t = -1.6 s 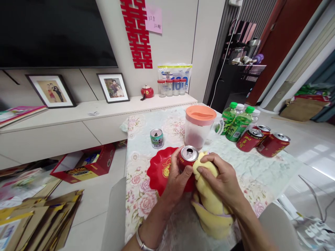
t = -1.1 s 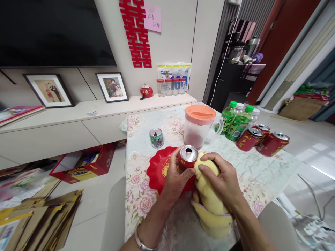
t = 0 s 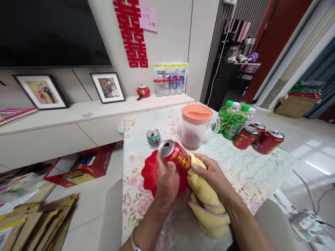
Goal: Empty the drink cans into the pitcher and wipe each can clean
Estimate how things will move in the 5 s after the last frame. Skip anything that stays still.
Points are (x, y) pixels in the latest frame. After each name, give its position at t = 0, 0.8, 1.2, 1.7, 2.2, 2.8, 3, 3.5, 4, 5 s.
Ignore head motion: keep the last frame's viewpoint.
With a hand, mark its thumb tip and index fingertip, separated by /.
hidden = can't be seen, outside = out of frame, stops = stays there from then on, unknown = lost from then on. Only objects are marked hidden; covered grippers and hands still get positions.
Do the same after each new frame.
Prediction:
red drink can: (175, 155) (177, 156) (176, 157) (178, 158) (180, 158) (200, 164) (217, 157) (263, 152) (259, 149) (260, 148)
left hand: (170, 159)/(169, 145) (172, 165)/(172, 146) (172, 164)/(166, 146) (175, 165)/(169, 147) (176, 164)/(168, 146) (207, 180)/(190, 150) (211, 188)/(194, 156) (210, 197)/(212, 178) (210, 198)/(213, 180) (160, 193)/(166, 190)
right hand: (191, 164)/(186, 155) (189, 171)/(183, 167) (190, 168)/(187, 163) (191, 169)/(185, 164) (197, 162)/(199, 157) (194, 177)/(202, 146) (212, 165)/(220, 142) (253, 150)/(265, 147) (248, 153)/(259, 148) (234, 162)/(235, 159)

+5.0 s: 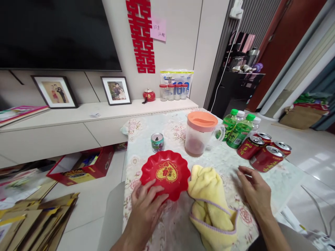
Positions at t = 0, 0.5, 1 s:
left hand: (162, 199)/(169, 197) (166, 189)/(166, 176) (158, 147)/(149, 129)
right hand: (238, 171)/(239, 169) (233, 173)/(234, 170) (227, 154)/(229, 150)

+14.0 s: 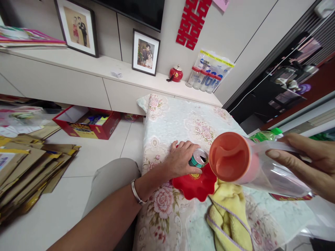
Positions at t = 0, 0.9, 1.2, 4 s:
right hand: (268, 155)/(278, 156) (269, 156)/(280, 159) (270, 157)/(280, 158) (262, 155)/(263, 150)

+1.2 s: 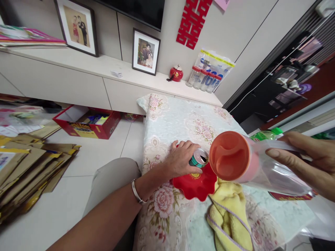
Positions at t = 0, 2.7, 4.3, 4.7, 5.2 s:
right hand: (270, 156)/(280, 157) (263, 154)/(264, 149) (262, 157)/(268, 154) (262, 157)/(277, 159) (264, 158)/(279, 162)

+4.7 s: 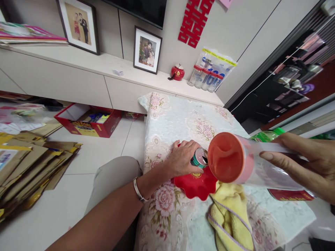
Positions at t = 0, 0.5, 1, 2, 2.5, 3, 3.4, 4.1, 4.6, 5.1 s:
clear pitcher with orange lid: (251, 162) (251, 161) (250, 161) (255, 160) (251, 151) (248, 143) (238, 136) (239, 141) stops
left hand: (204, 172)/(201, 152) (203, 172)/(202, 153) (203, 173)/(202, 153) (202, 171)/(200, 152) (202, 171)/(200, 152) (208, 172)/(204, 150) (206, 170)/(202, 153) (206, 169)/(204, 152) (206, 174)/(203, 156) (204, 172)/(205, 158)
right hand: (265, 157)/(280, 160) (267, 158)/(282, 162) (265, 159)/(272, 157) (275, 160)/(280, 157) unknown

